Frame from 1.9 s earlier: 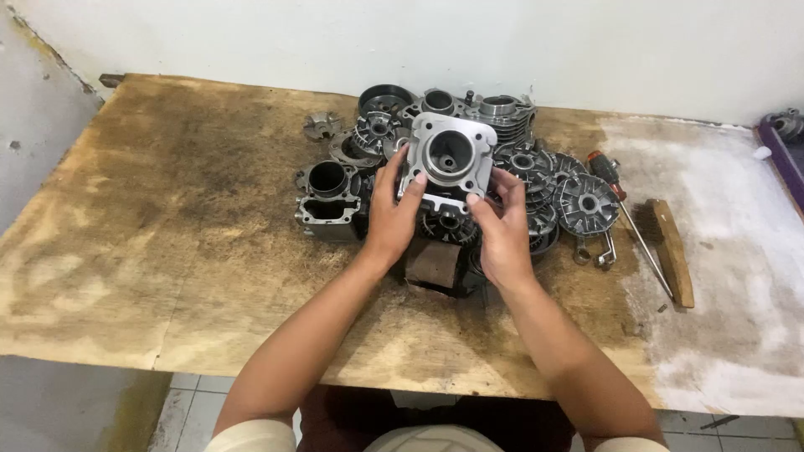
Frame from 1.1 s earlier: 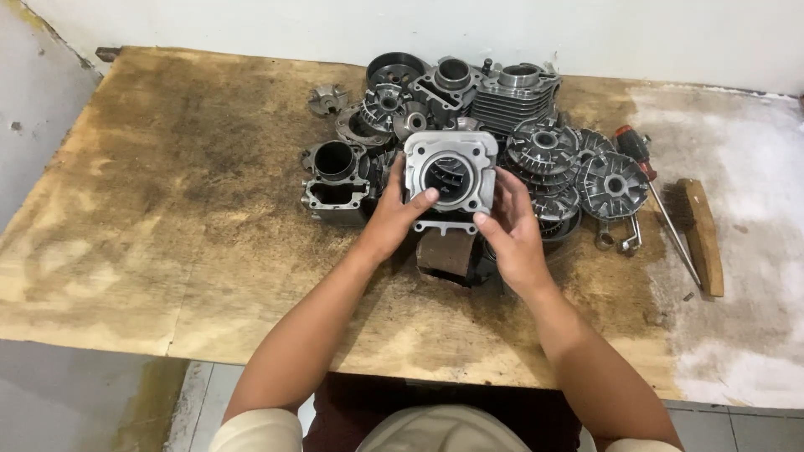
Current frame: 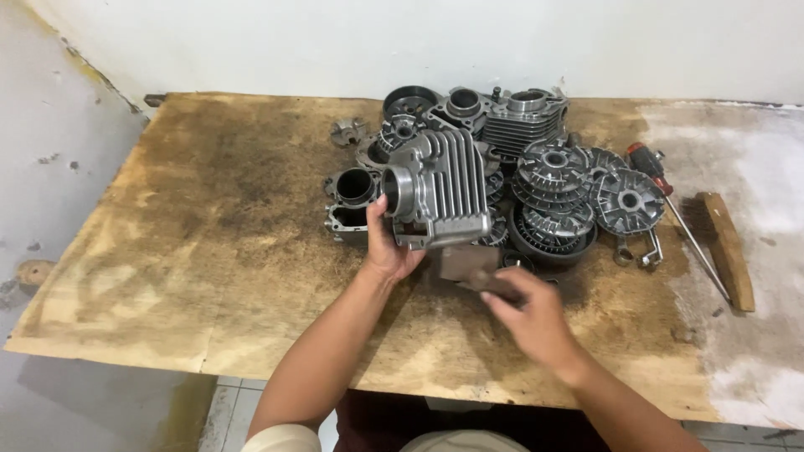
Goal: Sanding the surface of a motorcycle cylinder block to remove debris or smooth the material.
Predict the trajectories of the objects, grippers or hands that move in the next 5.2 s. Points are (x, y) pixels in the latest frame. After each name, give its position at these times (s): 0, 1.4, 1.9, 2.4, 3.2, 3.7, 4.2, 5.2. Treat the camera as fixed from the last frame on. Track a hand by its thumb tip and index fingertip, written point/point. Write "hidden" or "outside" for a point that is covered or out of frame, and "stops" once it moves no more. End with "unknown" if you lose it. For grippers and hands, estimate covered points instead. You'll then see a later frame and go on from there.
finned silver cylinder block: (437, 188) (450, 220) (458, 231) (457, 234) (448, 217) (458, 230) (441, 222) (429, 220)
brown sandpaper roll: (471, 267) (526, 184) (539, 185) (544, 172) (530, 201) (554, 175) (530, 197) (531, 198)
left hand: (382, 194)/(416, 180) (407, 201)/(439, 205) (410, 211)/(440, 217) (412, 205)/(444, 215) (398, 207)/(433, 205) (412, 205)/(445, 211) (401, 215)/(431, 211) (415, 248)/(406, 212)
right hand: (478, 301)/(485, 286) (493, 231)/(471, 212) (509, 235)/(489, 217) (509, 231)/(489, 213) (467, 261)/(463, 233) (500, 248)/(487, 208) (484, 256)/(468, 219) (483, 265)/(486, 217)

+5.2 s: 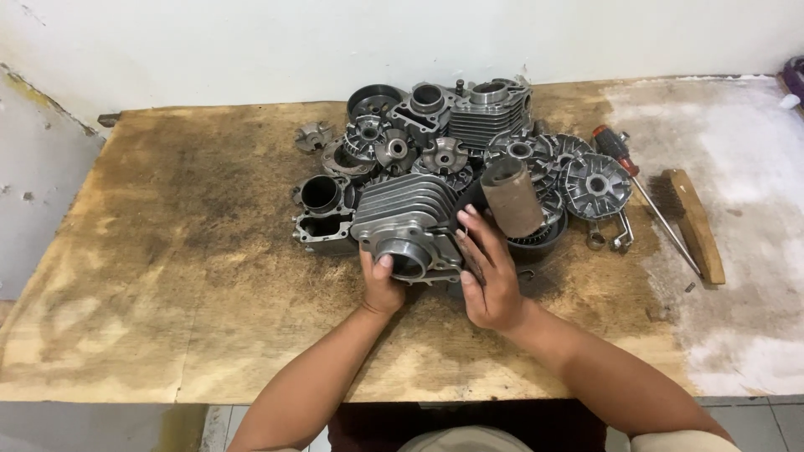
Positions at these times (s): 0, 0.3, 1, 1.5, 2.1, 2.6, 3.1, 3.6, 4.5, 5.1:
brown sandpaper roll: (506, 197) (501, 192) (506, 198) (503, 195) (508, 181) (511, 188) (498, 191) (485, 193) (491, 214) (491, 202)
left hand: (394, 256)/(382, 219) (400, 257)/(381, 221) (399, 261)/(385, 228) (407, 265)/(392, 234) (417, 281)/(380, 207) (418, 283)/(378, 205) (410, 259)/(371, 209) (387, 248)/(370, 216) (364, 241)/(371, 223) (375, 247)/(376, 222)
right hand: (463, 271)/(463, 221) (453, 263)/(448, 217) (460, 270)/(451, 234) (465, 269)/(454, 232) (469, 253)/(468, 201) (469, 254)/(469, 202) (457, 261)/(455, 210) (447, 262)/(434, 226) (455, 271)/(439, 244) (453, 269)/(436, 232)

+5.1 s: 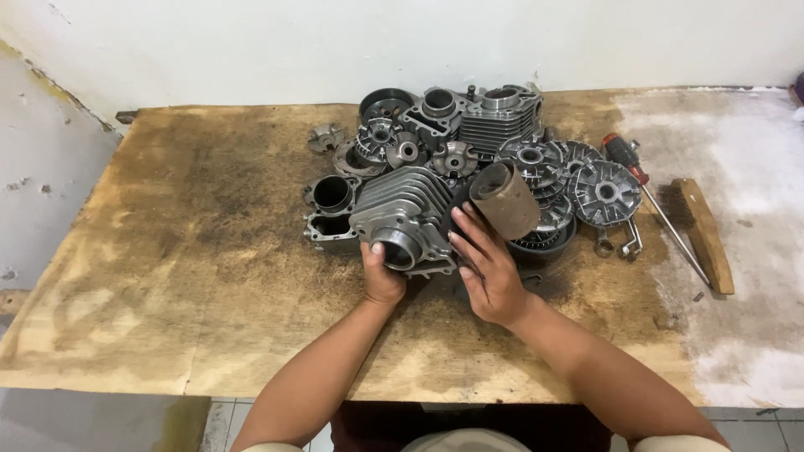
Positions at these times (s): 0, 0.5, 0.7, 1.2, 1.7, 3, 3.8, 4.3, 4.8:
finned silver cylinder block: (403, 218) (414, 223) (427, 229) (430, 229) (429, 234) (422, 246) (426, 243) (423, 244) (409, 247)
brown sandpaper roll: (501, 201) (506, 196) (519, 187) (514, 178) (495, 180) (482, 202) stops
left hand: (383, 245)/(384, 220) (412, 246)/(399, 215) (432, 258)/(399, 207) (435, 269)/(393, 202) (453, 268)/(403, 204) (446, 280)/(404, 216) (440, 279)/(402, 212) (438, 283)/(408, 212) (370, 252)/(354, 233)
right hand: (462, 267)/(446, 230) (467, 264)/(456, 224) (476, 253)/(470, 207) (480, 244)/(466, 205) (471, 248)/(449, 216) (445, 265)/(437, 227) (454, 252)/(444, 220) (460, 249)/(452, 211) (452, 250)/(444, 217)

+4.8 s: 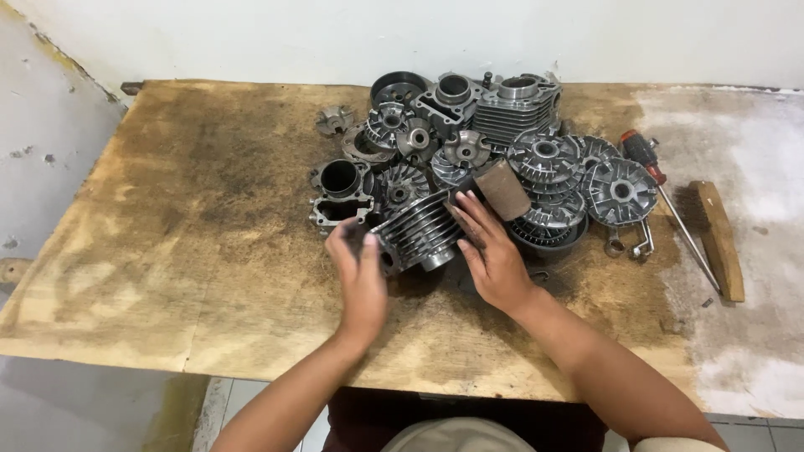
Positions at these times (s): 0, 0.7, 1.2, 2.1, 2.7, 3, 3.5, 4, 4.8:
finned silver cylinder block: (416, 235) (419, 237) (436, 183) (425, 184) (421, 189) (424, 196) (427, 197) (429, 199) (424, 189)
brown sandpaper roll: (498, 191) (498, 193) (534, 119) (510, 115) (493, 146) (502, 148) (508, 145) (508, 149) (490, 191)
left hand: (376, 238)/(360, 218) (378, 218)/(404, 233) (380, 157)/(432, 172) (371, 175)/(412, 184) (379, 188)/(406, 192) (383, 188)/(408, 193) (385, 188)/(414, 191) (386, 187)/(416, 193) (377, 184)/(416, 187)
right hand: (459, 240)/(453, 206) (466, 238)/(455, 208) (482, 201)/(464, 156) (460, 207)/(440, 167) (449, 239)/(423, 204) (456, 225)/(434, 190) (455, 217)/(436, 184) (458, 221)/(436, 187) (446, 256)/(424, 223)

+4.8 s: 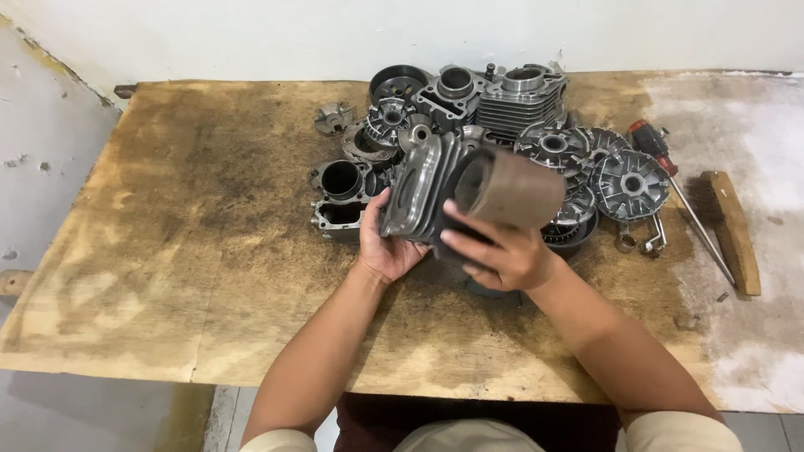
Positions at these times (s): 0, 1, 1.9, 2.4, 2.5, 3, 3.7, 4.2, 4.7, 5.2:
finned silver cylinder block: (433, 188) (433, 171) (433, 173) (430, 170) stops
brown sandpaper roll: (506, 192) (526, 174) (558, 138) (518, 180) (503, 200) (522, 179) (524, 181) (501, 206) (506, 200) (522, 186)
right hand: (461, 260)/(437, 226) (457, 216)/(443, 185) (486, 197)/(481, 156) (460, 229)/(442, 207) (457, 236)/(433, 220) (467, 214)/(448, 195) (467, 208)/(443, 189) (456, 230)/(436, 216) (460, 220)/(435, 207) (470, 215)/(448, 195)

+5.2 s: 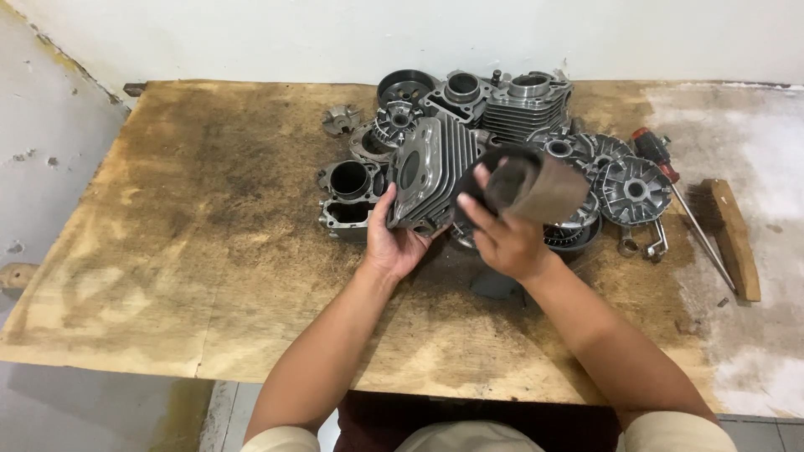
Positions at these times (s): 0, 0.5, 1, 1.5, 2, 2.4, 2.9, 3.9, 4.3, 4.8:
finned silver cylinder block: (433, 173) (439, 184) (445, 187) (455, 207) (456, 202) (441, 182) (450, 164) (440, 166) stops
brown sandpaper roll: (529, 187) (537, 158) (537, 152) (561, 144) (563, 123) (527, 165) (510, 214) (511, 198) (516, 190) (505, 203)
left hand: (387, 180)/(420, 181) (396, 185)/(425, 184) (398, 190)/(427, 187) (412, 198)/(443, 198) (410, 195)/(438, 192) (396, 190)/(424, 184) (397, 187)/(433, 183) (396, 180)/(431, 180) (400, 193)/(428, 195) (394, 189)/(422, 190)
right hand: (476, 214)/(455, 194) (480, 222)/(462, 188) (486, 227)/(464, 184) (498, 211)/(478, 172) (506, 194)/(489, 156) (476, 235)/(457, 204) (457, 229)/(437, 210) (460, 218)/(441, 193) (466, 207)/(449, 181) (465, 216)/(444, 193)

